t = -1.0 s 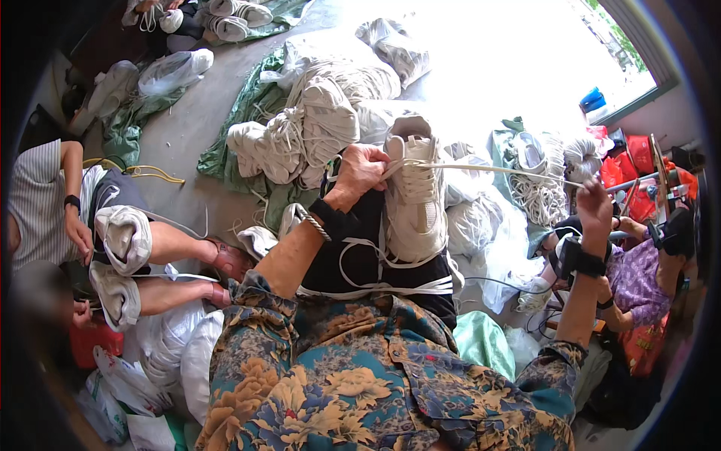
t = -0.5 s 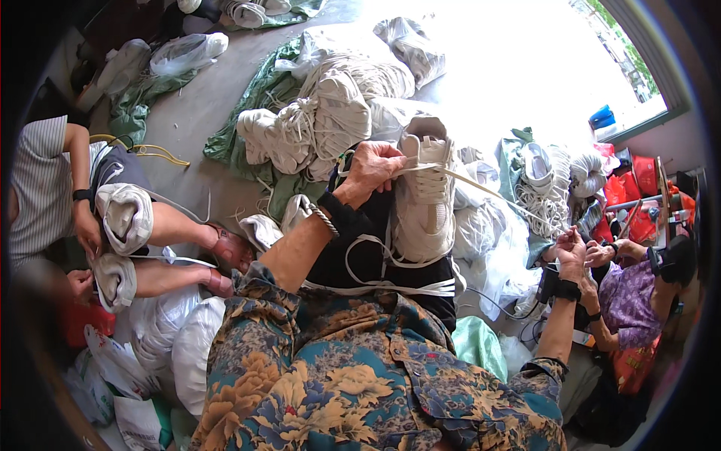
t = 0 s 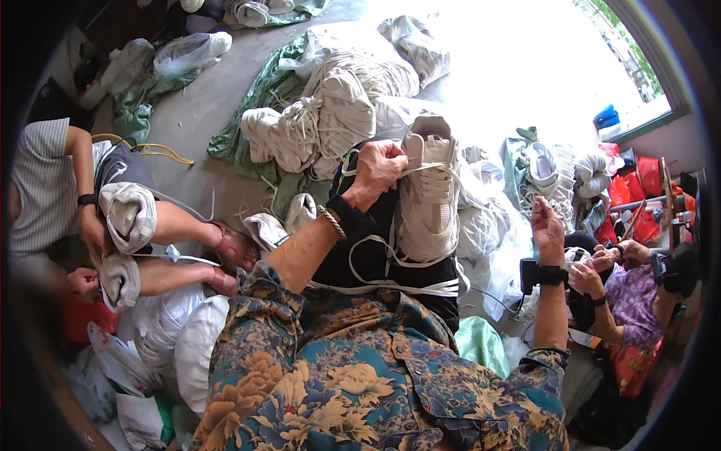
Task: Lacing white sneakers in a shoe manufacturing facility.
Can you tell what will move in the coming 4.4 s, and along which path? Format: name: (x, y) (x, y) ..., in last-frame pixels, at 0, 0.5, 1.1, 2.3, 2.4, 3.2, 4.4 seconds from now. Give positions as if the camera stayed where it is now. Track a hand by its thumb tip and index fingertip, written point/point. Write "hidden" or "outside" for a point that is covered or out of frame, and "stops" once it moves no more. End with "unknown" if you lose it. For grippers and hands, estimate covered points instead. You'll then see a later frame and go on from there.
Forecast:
left hand: (405, 159)/(406, 163) (408, 157)/(401, 156) (410, 150)/(415, 144) (422, 153)/(422, 152) (414, 149)/(414, 148) (371, 129)/(374, 128) (407, 153)/(409, 154)
right hand: (544, 201)/(539, 198) (458, 165)/(451, 170) (450, 156)/(452, 153) (450, 159)/(448, 149) (452, 157)/(450, 148) (503, 128)/(497, 131) (515, 153)/(504, 148)

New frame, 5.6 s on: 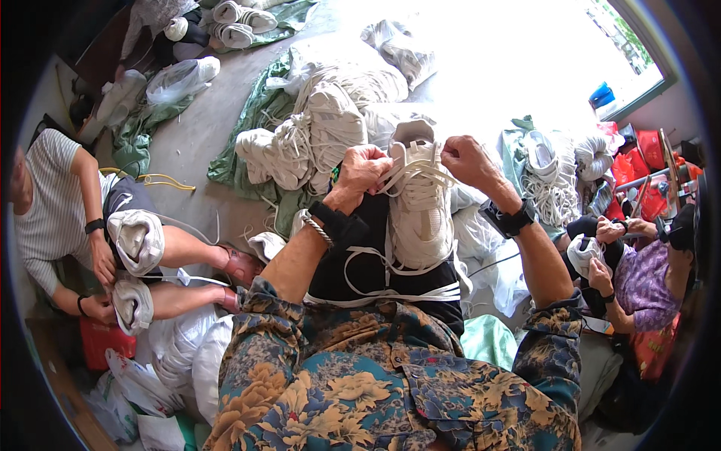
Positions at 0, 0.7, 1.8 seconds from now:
left hand: (391, 159)/(391, 163) (405, 151)/(398, 154) (371, 174)/(371, 161)
right hand: (446, 152)/(451, 158) (442, 139)/(440, 135) (447, 146)/(449, 145)

